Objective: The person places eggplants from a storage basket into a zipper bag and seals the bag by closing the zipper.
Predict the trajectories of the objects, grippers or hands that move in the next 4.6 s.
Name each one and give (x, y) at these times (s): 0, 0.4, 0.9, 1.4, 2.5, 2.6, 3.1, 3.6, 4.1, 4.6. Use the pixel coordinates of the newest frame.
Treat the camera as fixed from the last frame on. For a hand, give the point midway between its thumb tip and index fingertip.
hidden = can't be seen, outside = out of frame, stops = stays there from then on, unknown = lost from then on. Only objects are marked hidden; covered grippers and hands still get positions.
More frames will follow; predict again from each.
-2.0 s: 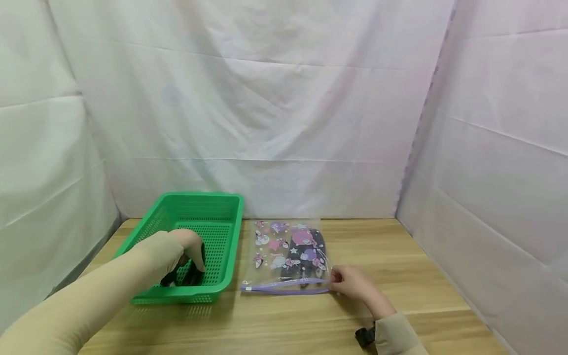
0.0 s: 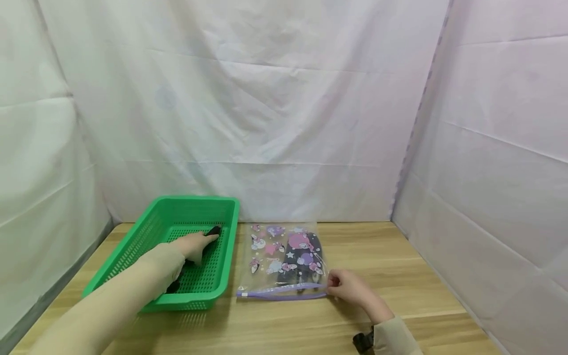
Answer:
dark purple eggplant: (207, 244) (206, 240) (210, 231) (212, 229) (213, 212) (215, 211) (222, 213) (232, 216) (237, 222) (248, 228)
left hand: (208, 252) (202, 245) (207, 239) (213, 236) (213, 221) (214, 220) (223, 221) (229, 225) (236, 232) (244, 240)

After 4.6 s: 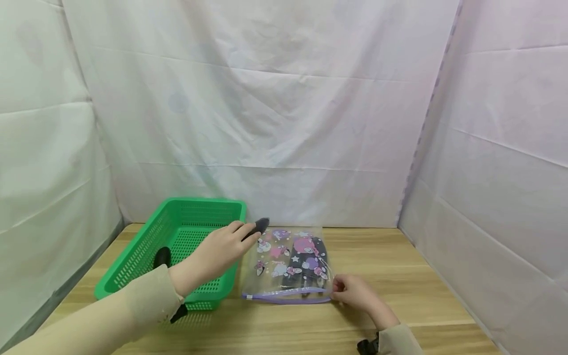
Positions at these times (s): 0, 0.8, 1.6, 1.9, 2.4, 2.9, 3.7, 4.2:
dark purple eggplant: (254, 231) (269, 247) (277, 267) (280, 278) (282, 302) (282, 314) (266, 308) (268, 302)
left hand: (250, 242) (266, 256) (274, 279) (274, 292) (280, 317) (280, 326) (266, 323) (266, 318)

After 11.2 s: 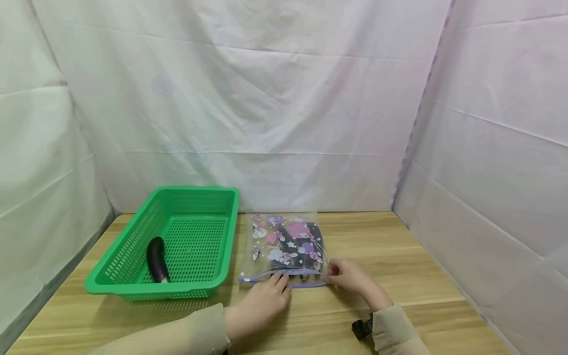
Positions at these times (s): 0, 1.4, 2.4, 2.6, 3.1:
left hand: (282, 292) (282, 282) (287, 272) (291, 280) (259, 271)

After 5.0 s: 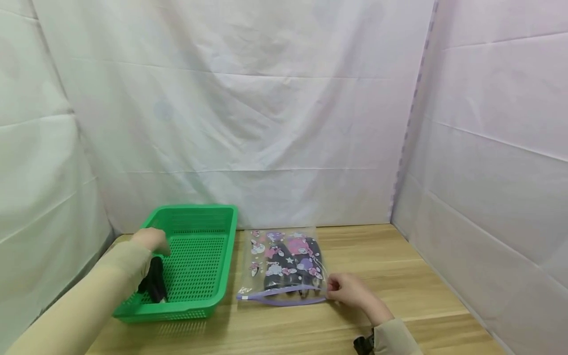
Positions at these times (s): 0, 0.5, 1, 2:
dark purple eggplant: (156, 278) (158, 279) (168, 269) (179, 254)

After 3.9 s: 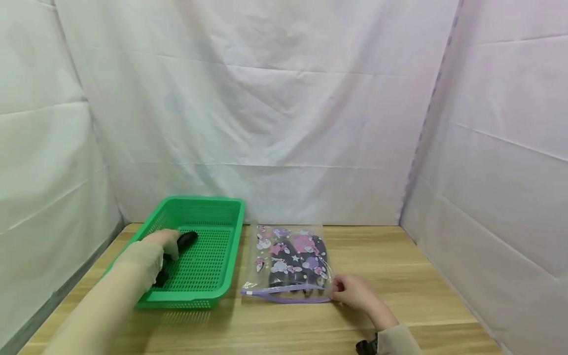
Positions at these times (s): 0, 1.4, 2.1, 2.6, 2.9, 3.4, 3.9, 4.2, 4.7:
dark purple eggplant: (179, 246) (188, 247) (188, 246) (186, 245) (185, 242) (185, 240) (189, 238) stops
left hand: (179, 248) (188, 246) (187, 245) (187, 244) (187, 243) (186, 242) (189, 239) stops

